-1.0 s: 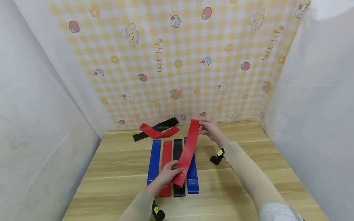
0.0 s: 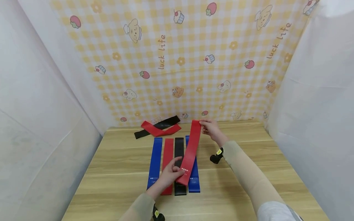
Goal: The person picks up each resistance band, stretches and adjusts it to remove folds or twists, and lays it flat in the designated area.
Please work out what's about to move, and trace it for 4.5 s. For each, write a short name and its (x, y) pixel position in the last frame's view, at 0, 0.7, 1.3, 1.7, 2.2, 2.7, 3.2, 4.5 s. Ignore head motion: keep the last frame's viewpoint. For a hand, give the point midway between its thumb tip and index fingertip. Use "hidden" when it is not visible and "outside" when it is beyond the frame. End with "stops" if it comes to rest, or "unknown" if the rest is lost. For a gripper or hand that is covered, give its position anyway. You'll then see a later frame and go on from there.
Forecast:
red resistance band: (190, 153) (192, 152) (195, 152) (198, 152) (200, 153) (203, 155) (204, 155) (205, 158)
left hand: (182, 165) (186, 171) (191, 175) (195, 176) (198, 177) (202, 179) (204, 179) (206, 183)
right hand: (198, 121) (198, 120) (199, 120) (200, 121) (201, 121) (202, 123) (203, 124) (202, 128)

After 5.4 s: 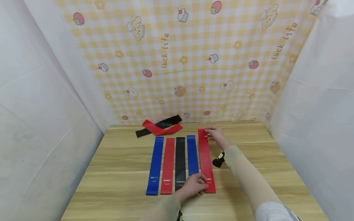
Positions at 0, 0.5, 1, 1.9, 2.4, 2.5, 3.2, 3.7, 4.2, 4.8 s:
left hand: (207, 186) (207, 187) (208, 187) (208, 187) (208, 187) (208, 187) (207, 192) (206, 188) (179, 162) (163, 156)
right hand: (204, 130) (203, 131) (203, 133) (203, 138) (204, 139) (203, 138) (203, 140) (200, 139) (184, 136) (169, 134)

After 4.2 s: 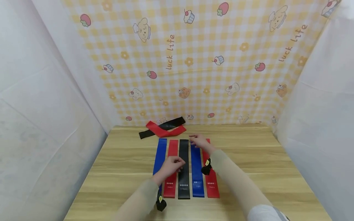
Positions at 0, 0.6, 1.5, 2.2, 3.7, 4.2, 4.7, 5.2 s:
red resistance band: (164, 134) (164, 134) (164, 133) (159, 130) (149, 134) (154, 140) (164, 144) (172, 147)
left hand: (183, 164) (167, 158) (166, 159) (163, 153) (141, 133) (139, 136) (145, 138) (155, 149)
right hand: (188, 138) (173, 136) (169, 134) (164, 129) (159, 136) (169, 142) (181, 145) (190, 147)

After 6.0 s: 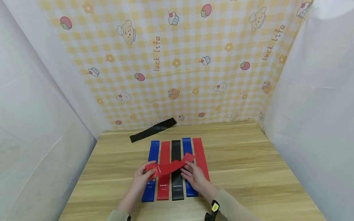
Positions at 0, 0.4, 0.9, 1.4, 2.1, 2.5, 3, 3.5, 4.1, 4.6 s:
red resistance band: (171, 168) (172, 170) (174, 169) (176, 164) (181, 165) (181, 163) (183, 161) (182, 161) (185, 160) (188, 160)
left hand: (152, 166) (155, 165) (157, 165) (156, 166) (161, 175) (162, 177) (164, 178) (168, 183) (173, 185) (179, 185)
right hand: (185, 163) (184, 165) (188, 158) (188, 149) (196, 143) (194, 142) (193, 138) (192, 135) (192, 134) (196, 132)

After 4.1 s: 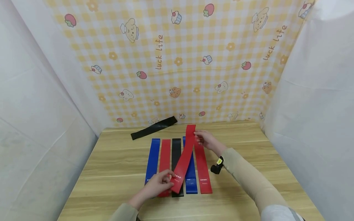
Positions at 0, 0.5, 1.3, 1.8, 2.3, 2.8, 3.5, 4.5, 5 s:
red resistance band: (185, 158) (189, 158) (198, 157) (204, 156) (208, 156) (210, 157) (214, 160) (215, 162) (214, 163)
left hand: (173, 182) (179, 182) (193, 183) (201, 183) (209, 184) (214, 186) (218, 188) (220, 191) (220, 192)
right hand: (192, 133) (196, 131) (203, 130) (208, 130) (209, 130) (210, 132) (213, 134) (213, 138) (212, 139)

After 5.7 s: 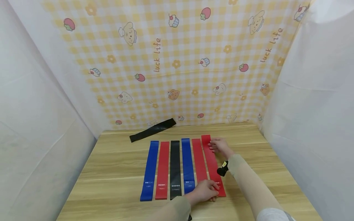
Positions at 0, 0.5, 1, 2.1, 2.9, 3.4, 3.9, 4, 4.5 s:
left hand: (218, 195) (218, 194) (218, 194) (218, 195) (219, 197) (219, 197) (193, 176) (190, 174) (146, 154)
right hand: (209, 141) (209, 142) (209, 143) (209, 144) (208, 144) (207, 142) (195, 140) (195, 140) (188, 145)

